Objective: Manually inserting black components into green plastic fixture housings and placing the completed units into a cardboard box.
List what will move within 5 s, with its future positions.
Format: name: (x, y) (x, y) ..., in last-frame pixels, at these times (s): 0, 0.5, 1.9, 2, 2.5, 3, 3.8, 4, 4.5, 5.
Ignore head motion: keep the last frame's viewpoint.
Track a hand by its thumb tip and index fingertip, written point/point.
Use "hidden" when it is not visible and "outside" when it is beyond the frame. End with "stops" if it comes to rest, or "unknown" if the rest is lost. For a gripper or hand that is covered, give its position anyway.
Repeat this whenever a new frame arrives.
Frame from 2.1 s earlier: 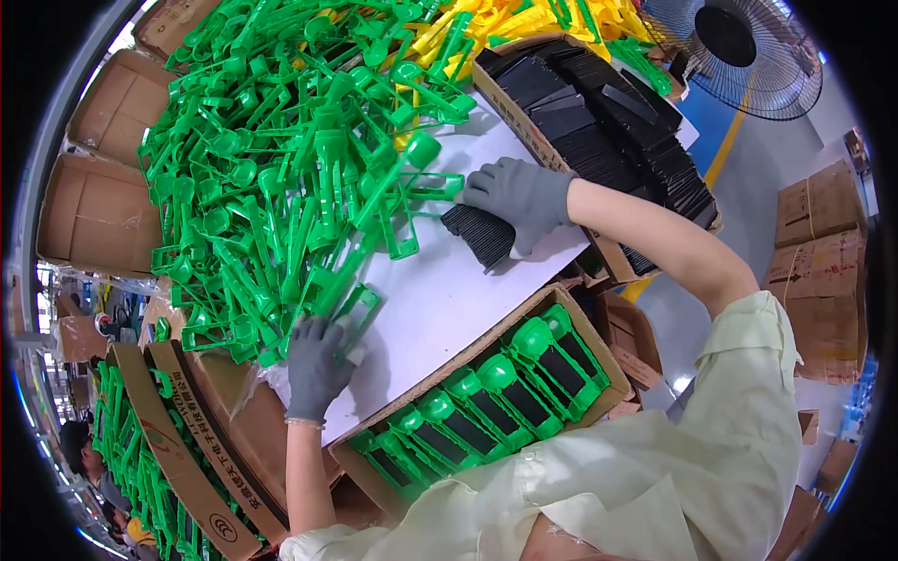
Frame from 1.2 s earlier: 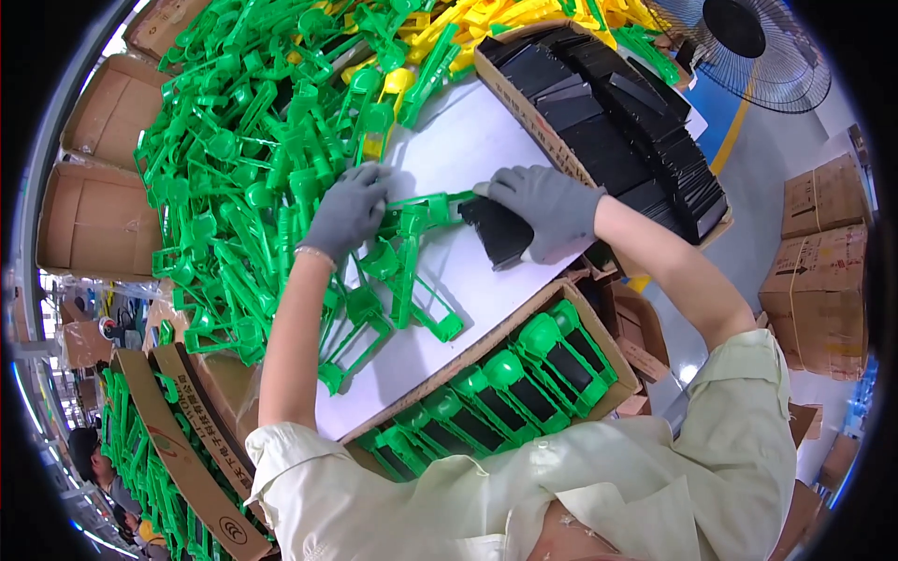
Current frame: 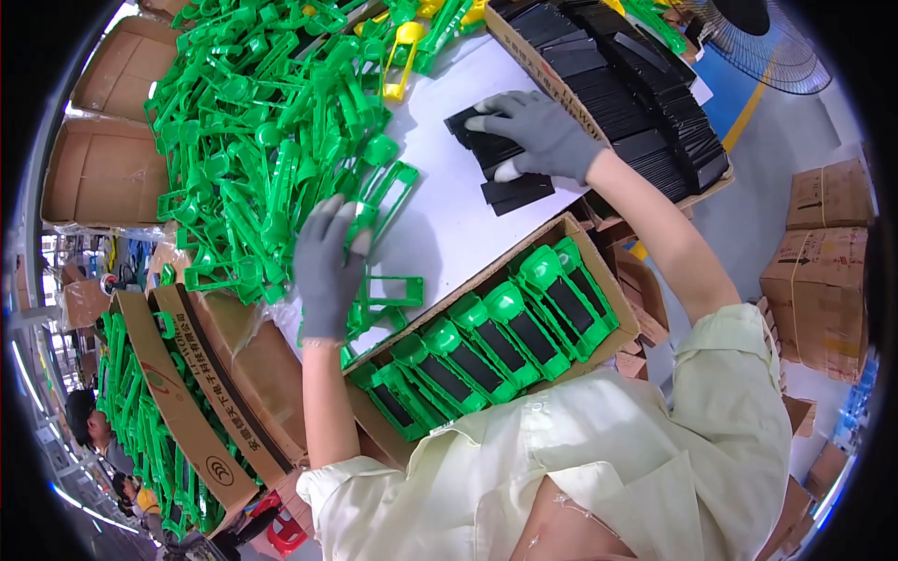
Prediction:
green plastic housing: hidden hidden (351, 281) (343, 283) (283, 253) (366, 255) (489, 291) (496, 291) (489, 295) (501, 304)
black rectangular plate: (518, 195) (510, 194) (538, 223) (529, 222) (524, 224) (528, 258) (509, 297) (512, 298) (520, 302) (515, 309)
left hand: (362, 233)/(352, 209) (307, 320)/(296, 305) (332, 289)/(297, 259) (317, 290)/(293, 277) (247, 323)/(253, 295) (336, 302)/(330, 272) (462, 324)/(465, 302) (472, 325)/(475, 302) (463, 327)/(465, 305) (484, 333)/(485, 314)
right hand: (504, 166)/(477, 125) (523, 188)/(515, 168) (550, 209)/(547, 195) (545, 212)/(543, 198) (549, 221)/(540, 208) (559, 253)/(544, 242) (532, 286)/(530, 279) (537, 289)/(540, 280) (544, 300)/(542, 289) (534, 299)/(543, 289)

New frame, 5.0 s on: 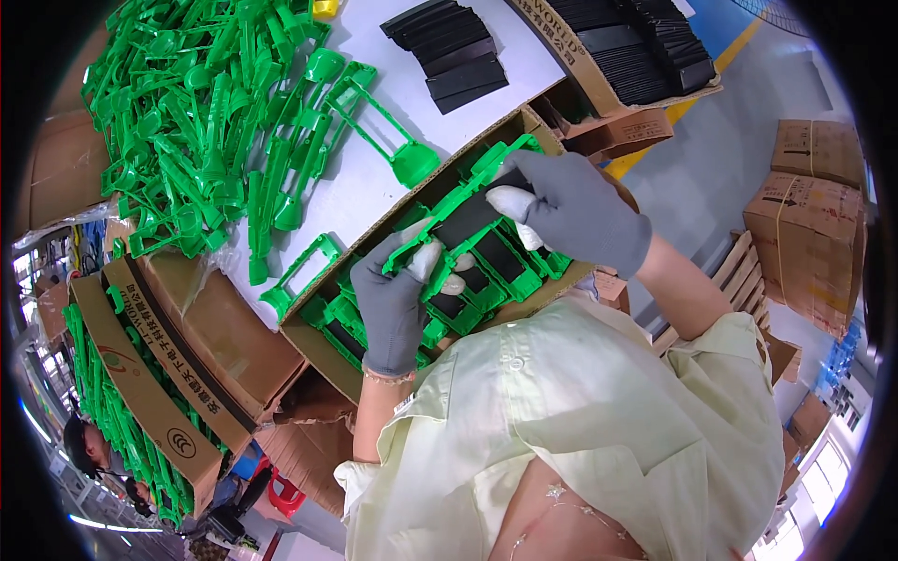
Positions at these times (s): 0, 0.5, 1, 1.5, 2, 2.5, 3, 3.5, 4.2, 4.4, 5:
green plastic housing: (457, 212) (481, 278) (465, 265) (472, 245) (472, 245) hidden hidden hidden hidden hidden hidden
black rectangular plate: (474, 216) (486, 280) (467, 264) (482, 250) (482, 250) hidden hidden hidden hidden hidden hidden
green plastic housing: (382, 132) (382, 132) (382, 132) (374, 124) (359, 185) (423, 209) (458, 252) (431, 281) (425, 275) stops
black rectangular plate: hidden hidden hidden (460, 91) (437, 106) (447, 211) (466, 254) (437, 283) (432, 277) stops
green plastic housing: (300, 276) (300, 276) (300, 276) (300, 276) (300, 276) (300, 276) (300, 276) (300, 276) (308, 275) (308, 273) (396, 224)
black rectangular plate: hidden hidden hidden hidden hidden hidden hidden hidden (457, 85) (452, 83) (424, 227)
left hand: (435, 244)/(437, 222) (465, 285)/(466, 265) (440, 251)/(425, 230) (397, 163)/(366, 171) (335, 221)/(334, 197) (395, 245)/(402, 223) (428, 274)/(427, 251) (394, 298)/(394, 283) (270, 297)/(252, 301) (286, 294)/(266, 299) (368, 267)/(363, 237)
right hand: (493, 199)/(504, 189) (532, 278)/(529, 251) (537, 176)/(536, 139) (486, 94)/(493, 68) (489, 99)/(492, 96) (479, 192)/(480, 174) (500, 228)/(509, 197) (477, 255)/(488, 228) (486, 97)/(489, 77) (482, 89)/(491, 73) (461, 210)/(453, 198)

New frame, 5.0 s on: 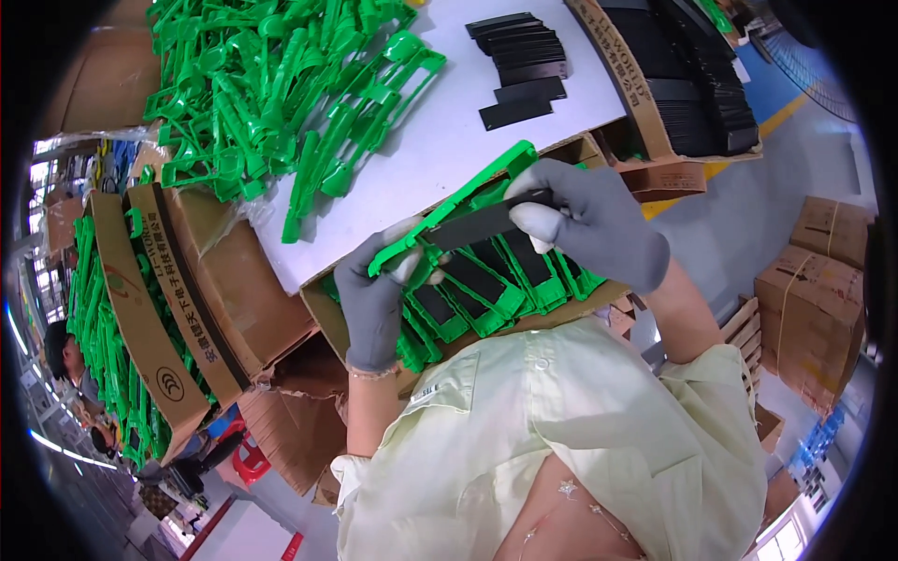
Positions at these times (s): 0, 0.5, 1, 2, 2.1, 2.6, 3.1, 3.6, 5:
green plastic housing: (452, 213) (494, 214) (512, 260) hidden hidden hidden hidden hidden hidden
black rectangular plate: (484, 222) (502, 226) (497, 280) hidden hidden hidden hidden hidden hidden
green plastic housing: (299, 189) (299, 189) (299, 189) (312, 188) (311, 185) (297, 179) (440, 202) (474, 204) hidden
black rectangular plate: (515, 112) (515, 112) (515, 112) (489, 109) (482, 103) (488, 157) (476, 198) (494, 209) hidden
black rectangular plate: hidden hidden hidden hidden hidden (535, 95) (535, 95) (535, 95) (519, 110)
left hand: (416, 248)/(416, 219) (459, 244)/(460, 223) (469, 287)/(471, 262) (297, 224)/(288, 235) (300, 220)/(294, 229) (292, 217)/(287, 214) (403, 243)/(411, 216) (442, 237)/(445, 216) (322, 195)/(309, 179)
right hand: (523, 214)/(515, 202) (527, 217)/(537, 200) (538, 262)/(545, 232) (489, 116)/(487, 103) (481, 111)/(484, 95) (516, 142)/(522, 128) (500, 186)/(496, 172) (517, 195)/(518, 172) (518, 115)/(506, 96)

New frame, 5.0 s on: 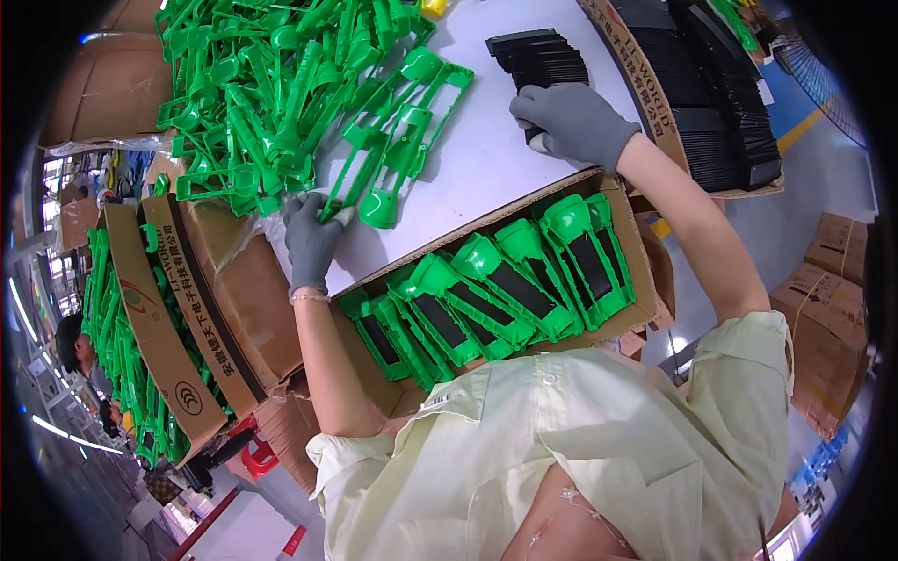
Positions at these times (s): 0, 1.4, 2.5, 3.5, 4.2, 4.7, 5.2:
green plastic housing: (351, 171) (485, 234) (486, 251) (535, 293) (520, 292) stops
black rectangular plate: (539, 133) (510, 242) (511, 252) (545, 295) (530, 300) stops
green plastic housing: (394, 168) (394, 168) (394, 168) (394, 168) (393, 160) (380, 208) (487, 239)
black rectangular plate: hidden hidden hidden hidden (545, 119) (553, 139) (533, 250)
left hand: (339, 211)/(325, 194) (454, 270)/(457, 248) (472, 275)/(473, 251) (490, 269)/(465, 202) (360, 228)/(388, 184) (354, 248)/(359, 221) (451, 281)/(459, 244)
right hand: (538, 137)/(526, 117) (544, 226)/(542, 211) (550, 242)/(573, 210) (572, 360)/(596, 309) (549, 132)/(540, 111) (551, 124)/(550, 108) (558, 230)/(558, 211)

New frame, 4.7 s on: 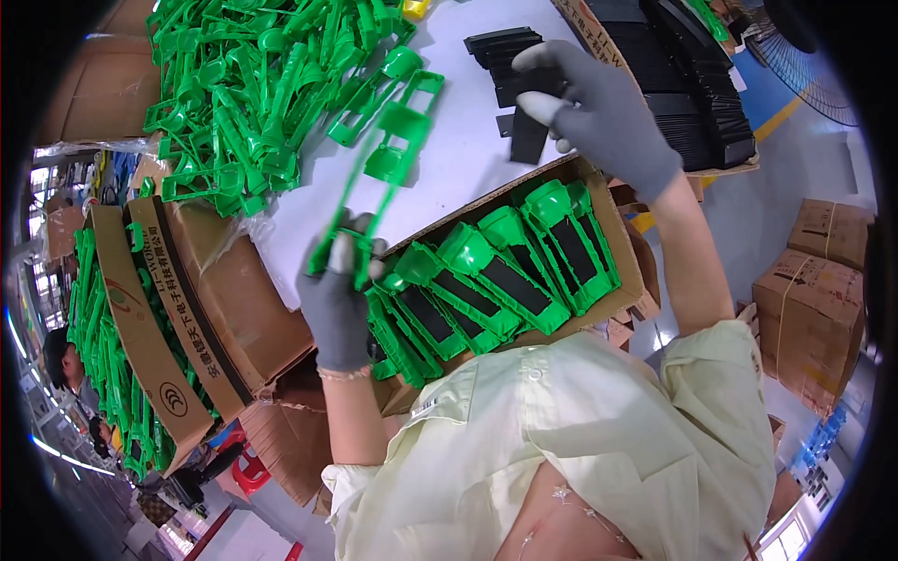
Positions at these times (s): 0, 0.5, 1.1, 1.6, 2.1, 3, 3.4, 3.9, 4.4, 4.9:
green plastic housing: (365, 196) (473, 222) (482, 238) (479, 302) (398, 325) hidden hidden hidden hidden hidden
black rectangular plate: (533, 123) (518, 225) (502, 239) (482, 307) (410, 332) hidden hidden hidden hidden hidden
green plastic housing: (407, 126) (407, 126) (407, 126) (407, 126) (407, 126) (456, 203) (477, 233) (474, 229) (482, 232) (495, 267)
black rectangular plate: hidden (539, 122) (539, 122) (539, 122) (515, 123) (487, 203) (501, 231) (505, 230) (503, 245) (495, 270)
left hand: (339, 235)/(343, 212) (437, 264)/(444, 229) (469, 265)/(470, 235) (452, 314)/(452, 291) (364, 308)/(347, 291) (410, 237)/(416, 211) (431, 258)/(437, 230) (425, 261)/(427, 230) (444, 262)/(446, 235) (454, 290)/(451, 261)
right hand: (531, 109)/(529, 94) (542, 203)/(541, 187) (520, 224)/(534, 208) (520, 287)/(528, 272) (520, 124)/(507, 101) (528, 187)/(507, 173) (535, 213)/(526, 198) (542, 217)/(532, 198) (538, 229)/(535, 214) (520, 250)/(527, 210)

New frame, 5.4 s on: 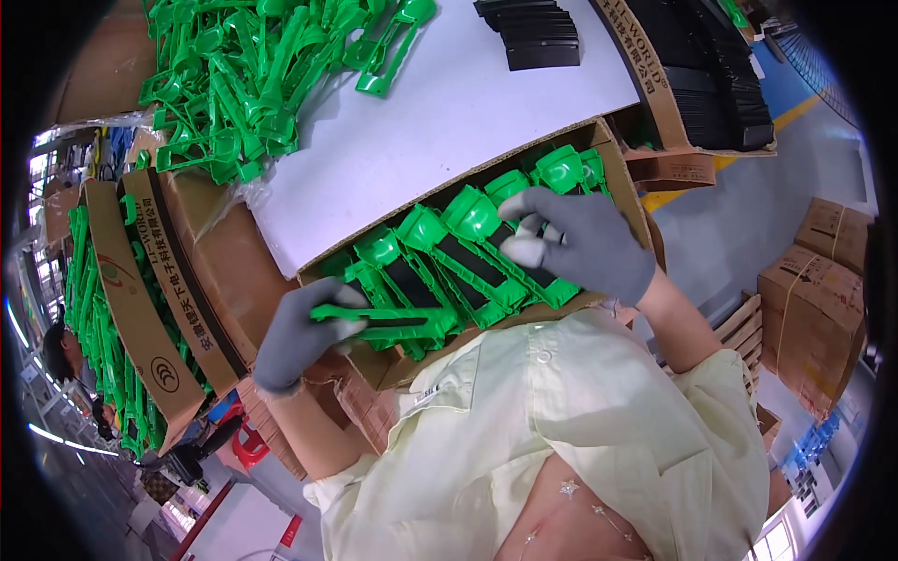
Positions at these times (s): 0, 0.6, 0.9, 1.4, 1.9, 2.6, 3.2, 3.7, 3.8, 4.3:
green plastic housing: (394, 46) (397, 13) (386, 104) (342, 167) (292, 177) (455, 204) (469, 197) (461, 238) (456, 253) (430, 278)
black rectangular plate: hidden (534, 64) (534, 64) (540, 72) (549, 86) (483, 198) (490, 197) (476, 236) (465, 255) (441, 291)
green plastic housing: hidden hidden (398, 73) (387, 101) (389, 127) stops
left hand: (359, 315)/(353, 298) (391, 53)/(381, 21) (370, 141)/(370, 95) (434, 114)/(384, 110) (284, 218)/(273, 193) (416, 226)/(425, 201) (429, 219)/(439, 202) (433, 244)/(435, 220) (432, 259)/(431, 239) (398, 279)/(383, 246)
right hand: (513, 265)/(507, 226) (561, 64)/(563, 46) (561, 72)/(561, 54) (561, 77)/(562, 54) (572, 100)/(581, 84) (510, 186)/(512, 165) (518, 187)/(522, 166) (521, 221)/(530, 189) (514, 238)/(528, 219) (559, 111)/(563, 96)

